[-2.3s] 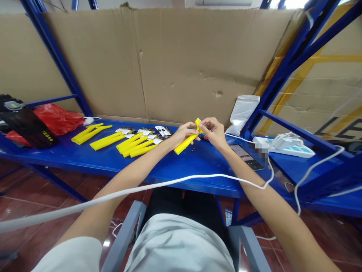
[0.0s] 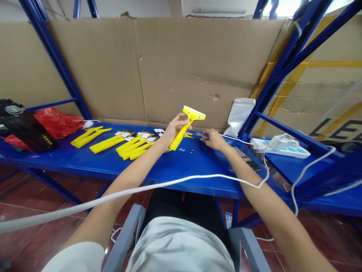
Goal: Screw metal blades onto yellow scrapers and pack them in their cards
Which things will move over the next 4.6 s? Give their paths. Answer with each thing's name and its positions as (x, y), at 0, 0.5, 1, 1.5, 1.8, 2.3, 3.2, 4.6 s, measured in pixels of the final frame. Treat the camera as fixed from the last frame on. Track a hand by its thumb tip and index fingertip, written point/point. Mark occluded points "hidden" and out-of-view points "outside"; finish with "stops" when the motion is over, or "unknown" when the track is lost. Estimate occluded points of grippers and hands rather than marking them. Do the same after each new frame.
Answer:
yellow scraper: (184, 129) (184, 129) (183, 129) (180, 131) (176, 130) stops
red and black screwdriver: (204, 137) (203, 136) (218, 115) (212, 119) (207, 125) stops
left hand: (190, 123)/(186, 116) (190, 122)/(186, 116) (189, 122)/(186, 116) (185, 123)/(182, 118) (181, 123)/(178, 118) (183, 125)/(180, 119) (182, 125)/(179, 119) (184, 127)/(180, 121)
right hand: (200, 138)/(202, 136) (203, 139)/(203, 139) (215, 118)/(216, 116) (207, 121)/(210, 119) (204, 127)/(206, 125) (203, 128)/(204, 126) (202, 128)/(204, 126) (203, 125)/(210, 121)

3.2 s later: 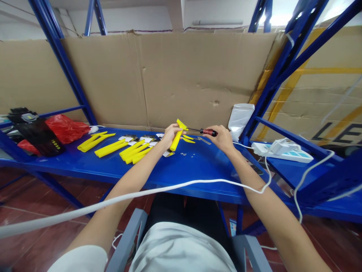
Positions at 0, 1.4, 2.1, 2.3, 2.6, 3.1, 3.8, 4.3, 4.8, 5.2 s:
red and black screwdriver: (204, 131) (206, 132) (209, 128) stops
right hand: (202, 133)/(204, 131) (203, 130)/(210, 126) (210, 125)/(221, 118) (209, 127)/(220, 119) (211, 124)/(221, 118) stops

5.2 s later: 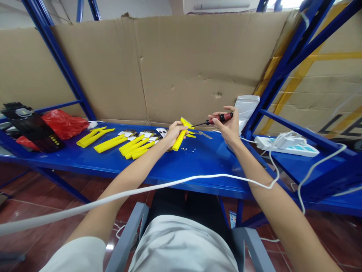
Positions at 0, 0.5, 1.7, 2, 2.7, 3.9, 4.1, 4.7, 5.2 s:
yellow scraper: (182, 134) (182, 134) (182, 134) (184, 134) (184, 133) (183, 135) (183, 135) (179, 134) (175, 149)
red and black screwdriver: (212, 121) (213, 120) (215, 119) (215, 119) (218, 119) (212, 119) (213, 119) (222, 100) (192, 104)
left hand: (188, 128)/(184, 124) (189, 128)/(184, 124) (190, 127)/(184, 123) (192, 127)/(185, 123) (192, 126)/(186, 123) (190, 128)/(185, 124) (191, 128)/(185, 124) (188, 122)/(178, 120) (179, 135)/(171, 134)
right hand: (212, 119)/(225, 109) (213, 118)/(228, 106) (212, 118)/(232, 103) (212, 117)/(231, 105) (217, 114)/(234, 109) (211, 119)/(225, 106) (212, 117)/(225, 106) (217, 102)/(229, 85) (187, 109)/(191, 99)

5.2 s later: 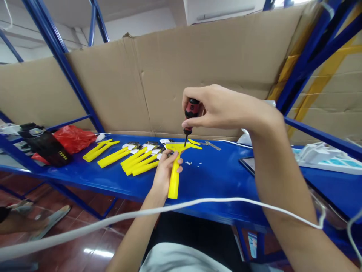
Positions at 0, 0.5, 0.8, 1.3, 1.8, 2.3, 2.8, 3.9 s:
yellow scraper: (175, 167) (183, 174) (185, 178) stops
red and black screwdriver: (189, 121) (198, 131) (201, 133) (203, 136) (202, 137) (201, 136) (197, 136) (198, 133)
left hand: (180, 152)/(172, 150) (187, 158)/(180, 156) (189, 162)/(181, 160) stops
right hand: (184, 127)/(189, 115) (189, 135)/(194, 126) (195, 137)/(197, 131) (198, 143)/(197, 134) (200, 147)/(192, 135) (196, 143)/(196, 131) (195, 141)/(190, 129) (190, 138)/(196, 127)

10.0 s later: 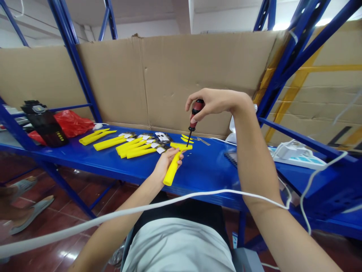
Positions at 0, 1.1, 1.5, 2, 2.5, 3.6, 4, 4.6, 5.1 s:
red and black screwdriver: (194, 120) (192, 120) (193, 121) (195, 122) (196, 122) (204, 112) (213, 100) (200, 109) (195, 114)
right hand: (190, 126)/(189, 114) (186, 126)/(189, 115) (192, 128)/(188, 117) (192, 129)/(196, 117) (192, 128)/(200, 116) (197, 113)/(206, 106) (207, 102)/(215, 93) (194, 112)/(205, 103) (188, 117)/(199, 108)

